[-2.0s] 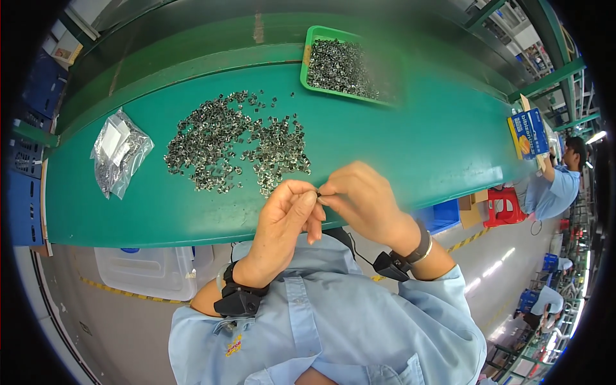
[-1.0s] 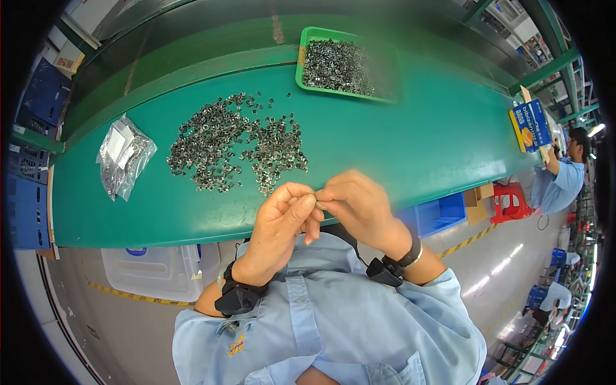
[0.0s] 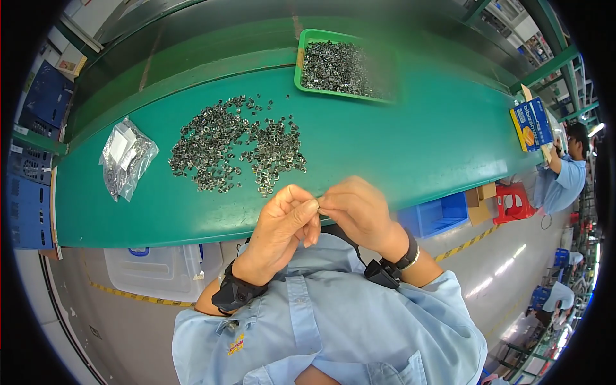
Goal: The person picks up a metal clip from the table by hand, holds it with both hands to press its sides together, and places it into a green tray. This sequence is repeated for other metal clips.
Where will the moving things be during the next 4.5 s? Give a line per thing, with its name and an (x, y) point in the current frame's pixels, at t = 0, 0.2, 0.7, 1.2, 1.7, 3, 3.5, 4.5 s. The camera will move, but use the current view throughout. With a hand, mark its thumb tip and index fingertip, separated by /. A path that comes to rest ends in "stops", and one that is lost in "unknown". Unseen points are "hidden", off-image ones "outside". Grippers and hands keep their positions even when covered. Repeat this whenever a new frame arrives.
small metal clip: hidden hidden hidden hidden hidden (315, 191) (317, 204) (326, 209)
left hand: (308, 200)/(312, 205) (305, 199)/(312, 207) (305, 203)/(310, 209) (306, 194)/(314, 204) (305, 197)/(314, 201) (303, 188)/(313, 187) (306, 200)/(311, 204) (313, 205)/(317, 208)
right hand: (324, 208)/(325, 201) (325, 211)/(328, 205) (321, 213)/(324, 210) (322, 206)/(326, 200) (360, 124)/(362, 123) (321, 196)/(322, 186) (323, 209)/(324, 200) (330, 214)/(330, 207)

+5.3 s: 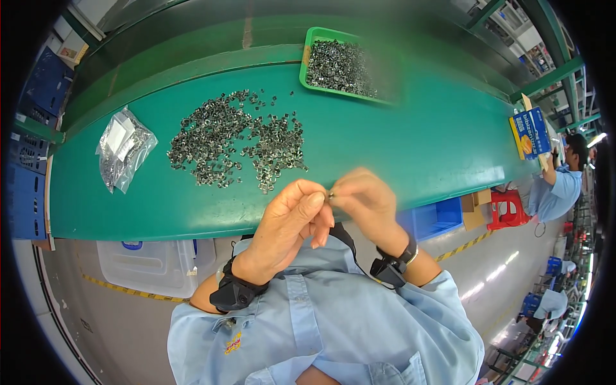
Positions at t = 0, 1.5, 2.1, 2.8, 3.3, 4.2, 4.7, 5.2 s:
small metal clip: hidden hidden hidden hidden hidden (314, 177) (306, 188) (309, 193)
pile of loose metal clips: (276, 147) (281, 141) (282, 147) (291, 143) (298, 144) (292, 148) stops
left hand: (316, 195)/(323, 199) (279, 190)/(282, 161) (296, 195)/(291, 155) (308, 190)/(306, 144) (324, 203)/(330, 158) (303, 179)/(323, 181) (296, 184)/(311, 190) (297, 188)/(311, 194)
right hand: (337, 194)/(341, 188) (289, 106)/(272, 95) (334, 149)/(309, 131) (340, 157)/(324, 143) (374, 161)/(365, 146) (319, 188)/(323, 177) (315, 197)/(313, 183) (315, 199)/(317, 189)

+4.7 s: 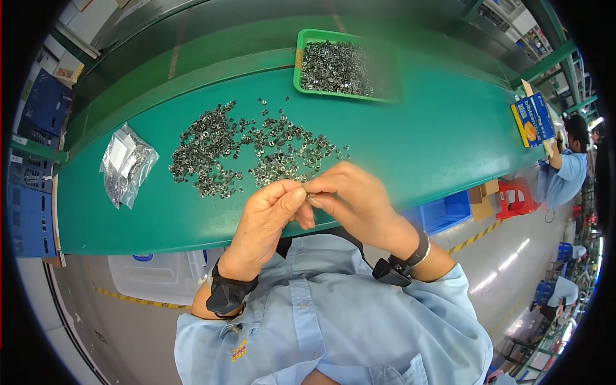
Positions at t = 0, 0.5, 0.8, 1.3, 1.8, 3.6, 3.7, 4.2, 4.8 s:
small metal clip: (307, 193) (310, 198) (308, 200) (309, 203) (325, 205) hidden hidden hidden hidden
small metal clip: hidden hidden hidden hidden hidden hidden hidden (345, 149) (330, 193)
left hand: (296, 190)/(312, 195) (297, 195)/(312, 199) (295, 196)/(309, 202) (298, 199)/(309, 203) (314, 200)/(318, 205) (307, 197)/(319, 196) (306, 199)/(319, 197) (308, 199)/(318, 198) (320, 196)/(332, 199)
right hand: (316, 201)/(313, 188) (316, 204)/(318, 194) (314, 205)/(317, 196) (316, 206)/(319, 199) (328, 208)/(332, 199) (361, 130)/(360, 126) (370, 106)/(367, 104) (360, 151)/(353, 144) (334, 200)/(337, 191)

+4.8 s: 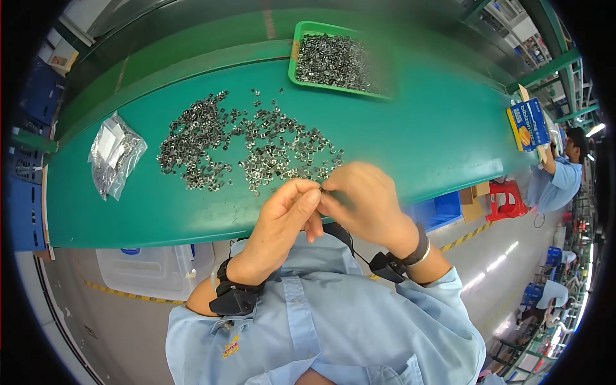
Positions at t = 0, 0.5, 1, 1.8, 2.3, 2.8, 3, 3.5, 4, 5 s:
small metal clip: (321, 190) (316, 201) (314, 203) (321, 210) (315, 211) (318, 204) (323, 197) hidden hidden hidden
small metal clip: hidden hidden hidden hidden hidden hidden hidden hidden (344, 158) (315, 201)
left hand: (311, 192)/(323, 196) (303, 196)/(315, 203) (303, 199)/(310, 203) (306, 204)/(313, 209) (303, 205)/(308, 210) (304, 198)/(312, 208) (305, 196)/(316, 203) (296, 196)/(308, 197) (306, 194)/(319, 195) (305, 198)/(314, 201)
right hand: (325, 197)/(328, 187) (322, 206)/(324, 196) (321, 210)/(322, 202) (324, 214)/(328, 207) (319, 215)/(322, 211) (321, 209)/(324, 202) (327, 201)/(332, 195) (363, 120)/(361, 110) (351, 168)/(351, 158) (322, 204)/(323, 196)

